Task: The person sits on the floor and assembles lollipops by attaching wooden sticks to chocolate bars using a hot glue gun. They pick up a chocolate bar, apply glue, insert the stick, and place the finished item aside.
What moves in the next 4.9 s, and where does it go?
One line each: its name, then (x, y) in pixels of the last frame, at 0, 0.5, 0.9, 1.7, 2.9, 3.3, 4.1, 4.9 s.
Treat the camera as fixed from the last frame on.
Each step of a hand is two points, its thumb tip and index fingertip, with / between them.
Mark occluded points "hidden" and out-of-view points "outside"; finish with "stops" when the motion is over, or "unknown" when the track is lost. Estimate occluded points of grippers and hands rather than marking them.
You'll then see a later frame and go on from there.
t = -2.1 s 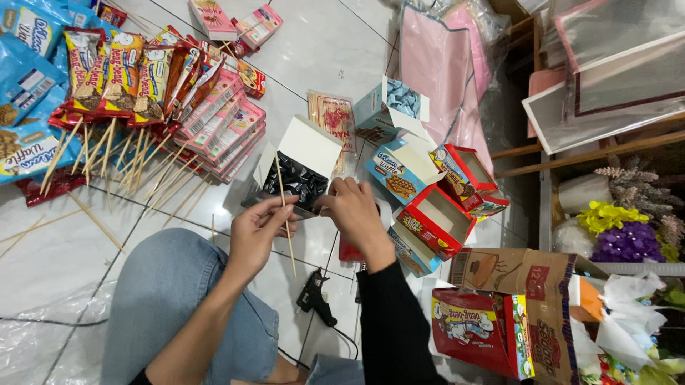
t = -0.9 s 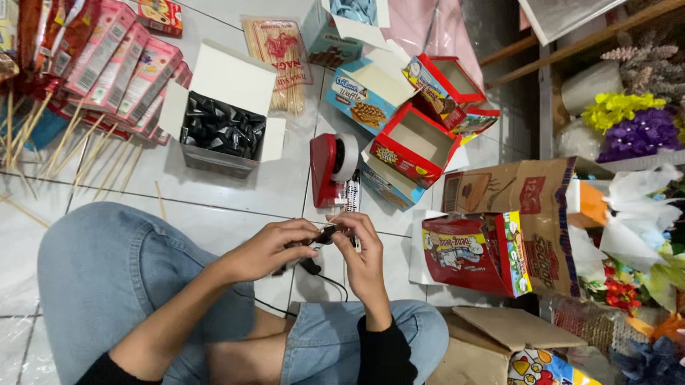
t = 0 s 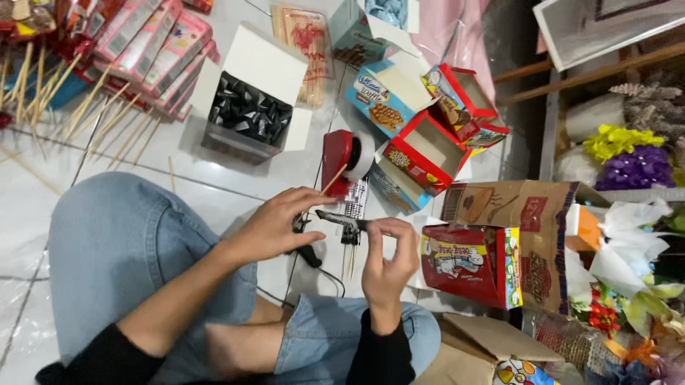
black and white chocolate stick packet: (342, 220) (328, 224) (339, 230) (308, 184) (278, 204) (295, 196) (306, 185) (318, 192)
wooden skewer: (332, 182) (327, 205) (323, 211) (316, 221) (289, 254) (298, 244) (316, 224) (311, 248)
left hand: (324, 241)/(332, 204) (323, 235)/(323, 225) (330, 251)/(333, 241) (314, 202)/(316, 192) (262, 167)/(280, 178) (281, 173)/(284, 175) (309, 211)/(313, 172) (318, 225)/(323, 186)
right hand: (374, 224)/(374, 229) (372, 211)/(376, 218) (357, 214)/(343, 214) (323, 233)/(319, 231) (288, 233)/(292, 231) (302, 233)/(309, 224) (318, 249)/(330, 229) (323, 242)/(324, 225)

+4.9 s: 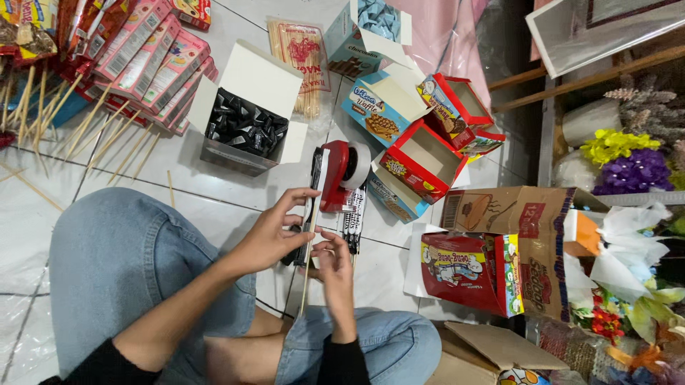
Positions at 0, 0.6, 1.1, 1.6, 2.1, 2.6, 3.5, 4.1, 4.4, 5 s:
black and white chocolate stick packet: (314, 201) (324, 196) (309, 191) (298, 181) (325, 202) (325, 203) (322, 200) (319, 197) (313, 194) (312, 184)
wooden skewer: (308, 257) (307, 260) (300, 254) (288, 236) (305, 253) (302, 255) (301, 251) (303, 251) (306, 255) (310, 239)
black hot glue gun: (296, 250) (296, 250) (304, 248) (314, 242) (371, 228) (362, 229) (352, 241) (349, 245) stops
left hand: (315, 234)/(319, 195) (315, 244)/(320, 201) (299, 234)/(295, 200) (296, 223)/(290, 188) (310, 245)/(310, 210) (309, 246)/(311, 211) (305, 240)/(306, 205) (308, 238)/(307, 206) (311, 233)/(306, 201) (310, 247)/(305, 194)
right hand: (321, 250)/(322, 233) (298, 258)/(301, 244) (295, 272)/(304, 245) (315, 271)/(318, 242) (346, 251)/(341, 245) (342, 253)/(337, 250) (342, 265)/(334, 263) (338, 270)/(332, 266) (309, 268)/(323, 256) (320, 254)/(323, 252)

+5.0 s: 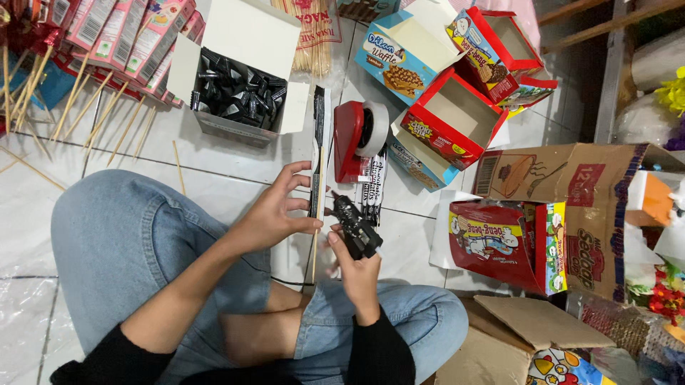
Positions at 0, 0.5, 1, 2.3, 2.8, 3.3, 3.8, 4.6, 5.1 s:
black and white chocolate stick packet: (318, 155) (327, 160) (325, 155) (304, 140) (298, 145) (274, 149) (291, 155) (301, 166) (339, 228)
wooden skewer: (318, 216) (315, 221) (313, 216) (311, 200) (310, 204) (293, 211) (301, 211) (304, 217) (293, 280)
black hot glue gun: (355, 226) (354, 225) (347, 228) (310, 223) stops
left hand: (318, 226)/(311, 166) (312, 229)/(314, 169) (311, 226)/(312, 167) (311, 211)/(295, 152) (315, 210)/(297, 155) (307, 185)/(284, 161) (305, 182)/(288, 168) (312, 193)/(300, 176) (331, 253)/(332, 232)
right hand: (330, 232)/(334, 230) (334, 233)/(336, 241) (335, 236)/(337, 248) (307, 241)/(308, 228) (310, 239)/(306, 234) (299, 243)/(296, 242) (301, 242)/(299, 240) (303, 230)/(302, 223) (343, 223)/(345, 199)

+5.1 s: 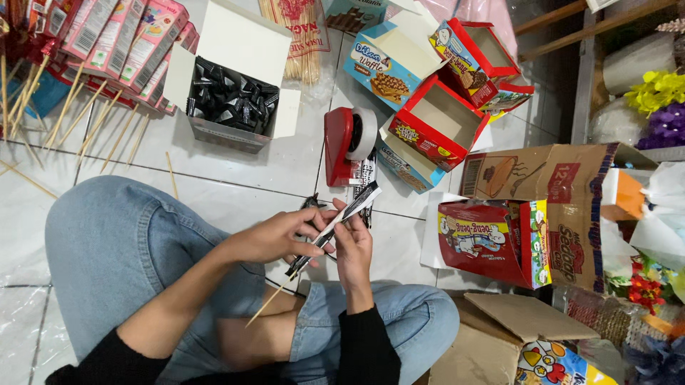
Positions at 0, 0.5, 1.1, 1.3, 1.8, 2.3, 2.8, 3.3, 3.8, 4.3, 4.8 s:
black and white chocolate stick packet: (333, 229) (336, 227) (331, 248) (333, 251) (322, 235) (315, 197) (315, 198) (316, 199) (316, 198) (320, 210) (320, 213)
wooden skewer: (289, 280) (287, 263) (269, 284) (269, 286) (266, 272) (277, 252) (278, 252) (280, 252) (280, 251) (279, 265) (277, 267)
left hand: (325, 252)/(326, 232) (325, 246)/(331, 218) (314, 261)/(333, 244) (313, 266)/(333, 250) (305, 251)/(328, 222) (303, 221)/(308, 187) (304, 221)/(308, 187) (304, 222)/(309, 188) (305, 220)/(308, 189) (311, 230)/(317, 207) (311, 233)/(319, 211)
right hand: (336, 224)/(337, 201) (347, 219)/(345, 208) (365, 232)/(382, 217) (376, 234)/(379, 228) (370, 209)/(376, 194) (359, 176)/(361, 175) (362, 188)/(358, 193) (358, 190)/(373, 187) (355, 199)/(368, 185) (331, 223)/(346, 192) (325, 219)/(334, 194)

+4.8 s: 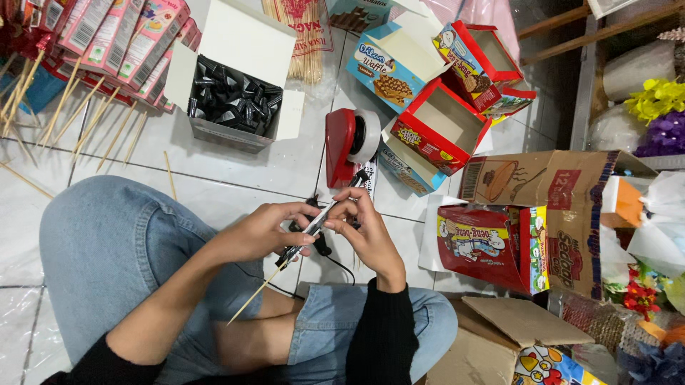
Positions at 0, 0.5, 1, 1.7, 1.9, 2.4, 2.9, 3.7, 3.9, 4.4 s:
black and white chocolate stick packet: (321, 218) (320, 217) (323, 218) (324, 223) (323, 231) (313, 196) (317, 186) (313, 174) (312, 177) (322, 186)
wooden skewer: (276, 273) (277, 271) (276, 272) (273, 276) (270, 278) (279, 259) (293, 247) (294, 239) (294, 241) (299, 247)
left hand: (312, 239)/(319, 216) (311, 237)/(319, 215) (312, 239)/(321, 216) (313, 242)/(323, 219) (313, 247)/(323, 226) (305, 220)/(311, 194) (305, 226)/(311, 183) (305, 230)/(308, 185) (306, 231)/(312, 186) (306, 238)/(312, 194)
right hand: (325, 224)/(336, 199) (321, 222)/(333, 200) (330, 216)/(359, 188) (326, 227)/(323, 222) (323, 230)/(318, 223) (378, 184)/(378, 177) (366, 180)/(363, 187) (353, 191)/(356, 196) (354, 195)/(356, 197) (322, 224)/(318, 220)

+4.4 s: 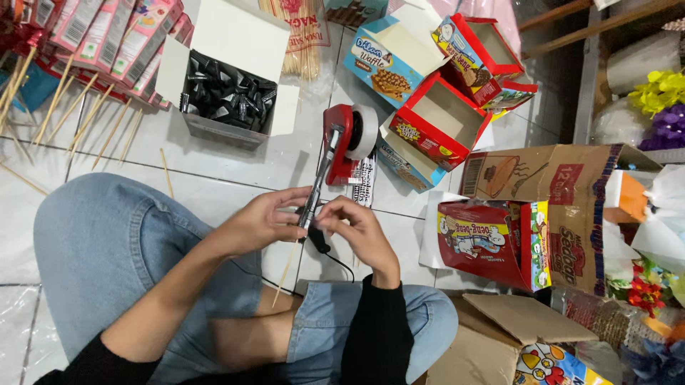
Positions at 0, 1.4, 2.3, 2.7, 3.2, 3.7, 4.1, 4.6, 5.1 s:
black and white chocolate stick packet: (319, 182) (326, 178) (365, 172) (363, 190) stops
wooden skewer: (296, 244) (299, 240) (354, 224) (362, 238) stops
wooden skewer: hidden hidden hidden hidden hidden hidden (320, 127) (343, 178) (346, 184)
left hand: (303, 234)/(310, 191) (307, 241)/(317, 186) (315, 233)/(312, 164) (300, 198)/(296, 162) (255, 158)/(248, 143) (187, 129)/(162, 117) (198, 122)/(162, 105) (181, 124)/(180, 123) (193, 206)/(183, 195)
right hand: (319, 220)/(315, 216) (306, 215)/(348, 176) (345, 202)/(363, 186) (367, 210)/(373, 198) (372, 188)/(374, 175) (318, 87)/(308, 86) (329, 157)/(320, 141) (349, 231)/(336, 222) (340, 226)/(333, 223)

